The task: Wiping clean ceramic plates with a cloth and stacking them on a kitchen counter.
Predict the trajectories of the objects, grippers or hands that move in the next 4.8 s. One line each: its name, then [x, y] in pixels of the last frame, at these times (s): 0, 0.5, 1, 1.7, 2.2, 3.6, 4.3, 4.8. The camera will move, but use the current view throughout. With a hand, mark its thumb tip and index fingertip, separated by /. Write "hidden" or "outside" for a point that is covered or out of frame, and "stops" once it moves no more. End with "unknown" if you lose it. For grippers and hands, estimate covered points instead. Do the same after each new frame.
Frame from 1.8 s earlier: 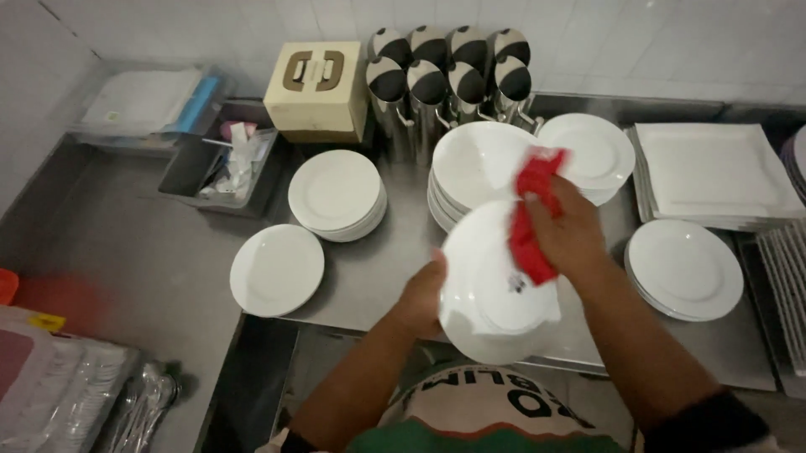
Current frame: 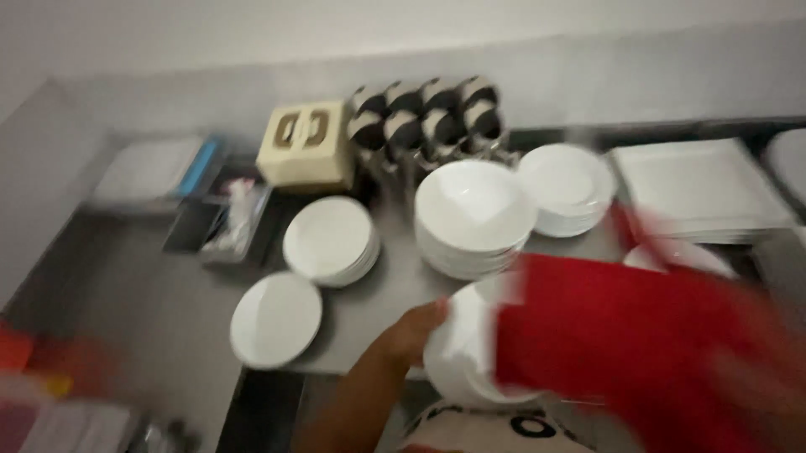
round white ceramic plate: [485, 342] [493, 327] [496, 318] [499, 301] [465, 304] [481, 312] [505, 290] [540, 315]
red cloth: [617, 340] hidden hidden [476, 271] [518, 309] [574, 316] [579, 328] [506, 280]
left hand: [440, 305]/[462, 320] [419, 298]/[455, 308] [427, 282]/[466, 293] [455, 268]/[463, 276] [390, 277]/[445, 271] [408, 283]/[458, 289] [483, 308]/[463, 274] [510, 328]/[503, 286]

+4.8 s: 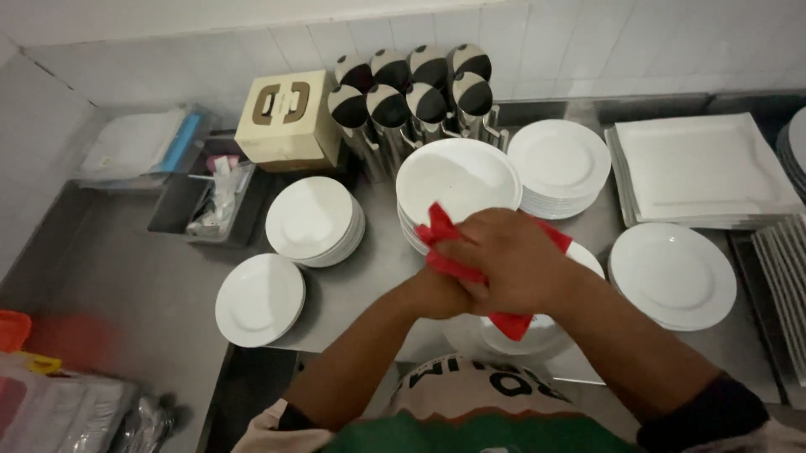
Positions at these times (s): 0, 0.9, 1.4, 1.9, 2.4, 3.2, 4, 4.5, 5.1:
round white ceramic plate: [523, 299] [493, 254] [527, 304] [501, 293] [495, 305] [479, 315] [482, 349] [493, 350] [506, 357]
red cloth: [485, 264] [578, 292] [505, 260] [536, 259] [520, 263] [563, 347] [536, 318] [539, 323] [546, 330]
left hand: [490, 312]/[487, 268] [466, 291]/[452, 246] [505, 317]/[514, 295] [487, 307]/[477, 267] [478, 330]/[473, 301] [453, 356]/[442, 303] [461, 372]/[455, 329] [476, 376]/[474, 334] [489, 380]/[490, 337]
right hand: [455, 269]/[435, 248] [575, 249]/[570, 238] [476, 265]/[459, 230] [528, 254]/[541, 220] [522, 258]/[516, 236] [569, 310]/[576, 300] [531, 309]/[528, 284] [523, 340]/[537, 303] [536, 355]/[542, 312]

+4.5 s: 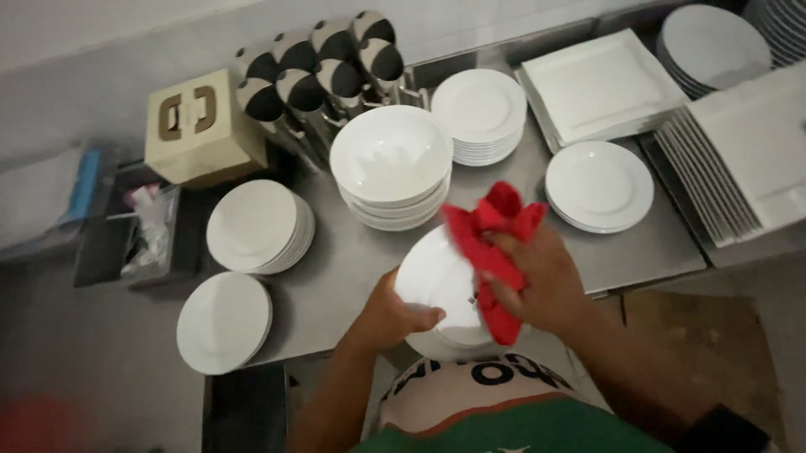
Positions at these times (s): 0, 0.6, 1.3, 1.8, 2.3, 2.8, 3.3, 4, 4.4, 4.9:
round white ceramic plate: [460, 292] [473, 295] [479, 268] [514, 255] [482, 252] [475, 254] [495, 249] [493, 250] [451, 236] [458, 185]
red cloth: [494, 254] [501, 259] [513, 222] [472, 227] [500, 202] [499, 205] [462, 217] [448, 223] [529, 212] [535, 199]
left hand: [450, 318]/[439, 283] [462, 320]/[455, 283] [473, 293]/[453, 264] [482, 285]/[475, 254] [473, 271]/[463, 238] [460, 277]/[452, 247] [473, 280]/[472, 243] [465, 278]/[463, 259] [449, 261]/[430, 202] [454, 220]/[412, 196]
right hand: [484, 275]/[487, 237] [498, 284]/[493, 243] [514, 230]/[503, 197] [443, 250]/[420, 215] [493, 216]/[484, 174] [494, 207]/[483, 179] [450, 236]/[430, 207] [437, 233]/[416, 202] [492, 195]/[500, 193] [521, 173]/[542, 158]

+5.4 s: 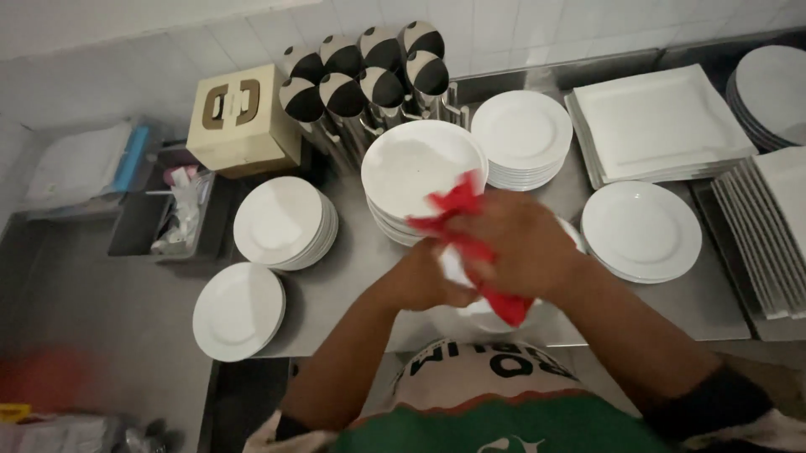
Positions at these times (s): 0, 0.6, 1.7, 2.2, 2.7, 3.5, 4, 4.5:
round white ceramic plate: [506, 271] [494, 289] [482, 288] [470, 283] [480, 286] [487, 290] [501, 283] [486, 269]
red cloth: [476, 245] [491, 253] [517, 241] [521, 244] [522, 257] [515, 252] [481, 239] [545, 252]
left hand: [489, 303]/[487, 255] [486, 314]/[492, 280] [471, 305]/[467, 280] [459, 298]/[454, 277] [467, 302]/[452, 284] [474, 309]/[471, 289] [482, 297]/[488, 271] [470, 282]/[467, 263]
right hand: [461, 259]/[443, 225] [476, 254]/[466, 217] [489, 244]/[502, 207] [494, 250]/[508, 208] [509, 260]/[511, 228] [495, 268]/[503, 230] [460, 256]/[462, 220] [526, 239]/[543, 210]

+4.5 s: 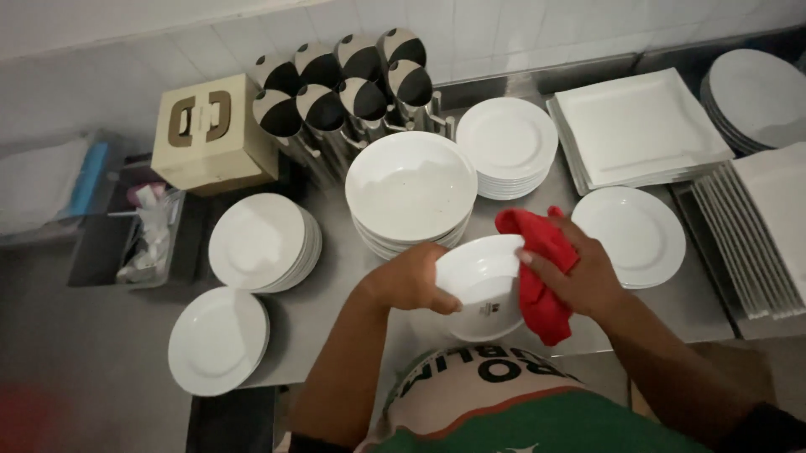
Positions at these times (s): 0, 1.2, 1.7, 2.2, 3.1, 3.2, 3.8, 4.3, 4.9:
round white ceramic plate: [481, 292] [491, 290] [472, 286] [453, 271] [479, 289] [474, 291] [462, 298] [464, 305] [465, 299]
red cloth: [539, 271] [492, 233] [515, 232] [519, 228] [441, 258] [444, 253] [489, 245] [483, 255] [495, 243]
left hand: [466, 309]/[460, 286] [495, 286]/[480, 262] [475, 295]/[461, 274] [442, 288]/[425, 271] [462, 294]/[455, 264] [457, 299]/[451, 273] [467, 304]/[459, 282] [469, 310]/[454, 298] [463, 305]/[452, 295]
right hand: [520, 259]/[534, 226] [471, 242]/[465, 202] [502, 227]/[495, 195] [520, 222]/[499, 208] [411, 282]/[403, 257] [423, 280]/[411, 243] [480, 249]/[450, 225] [474, 265]/[459, 237] [483, 257]/[474, 220]

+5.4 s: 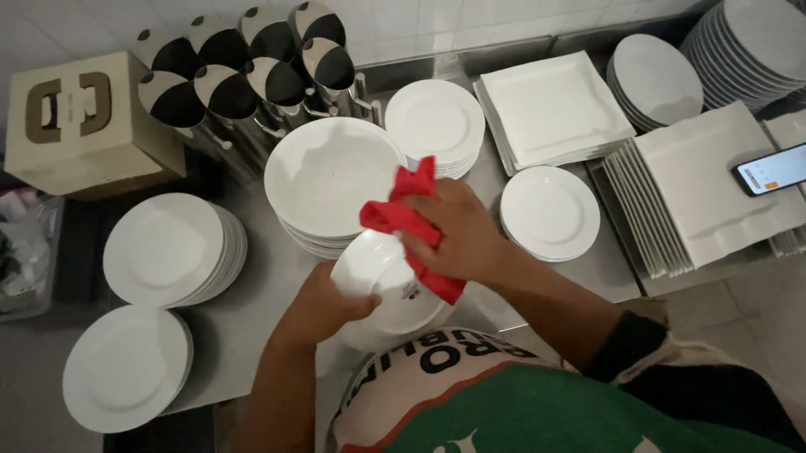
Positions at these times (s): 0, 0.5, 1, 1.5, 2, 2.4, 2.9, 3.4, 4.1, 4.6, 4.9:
round white ceramic plate: [393, 289] [377, 272] [379, 289] [339, 269] [347, 280] [345, 266] [336, 287] [350, 263] [327, 313] [343, 294] [321, 308]
red cloth: [411, 229] [442, 222] [473, 257] [420, 293] [367, 245] [350, 295] [333, 313] [310, 302] [375, 311] [363, 336] [461, 256]
left hand: [389, 296]/[377, 282] [361, 297]/[352, 277] [345, 307]/[350, 256] [208, 318]/[305, 246] [335, 330]/[340, 279] [319, 323]/[323, 295] [315, 342]/[326, 298] [322, 322]/[324, 292] [300, 370]/[310, 322] [321, 354]/[325, 300] [275, 349]/[295, 306]
right hand: [402, 239]/[396, 201] [428, 210]/[436, 184] [434, 239]/[429, 212] [424, 323]/[382, 305] [331, 223]/[326, 187] [332, 313]/[310, 292] [321, 338]/[300, 293] [302, 325]/[297, 266] [385, 317]/[371, 290] [366, 336]/[346, 322] [465, 266]/[456, 229]

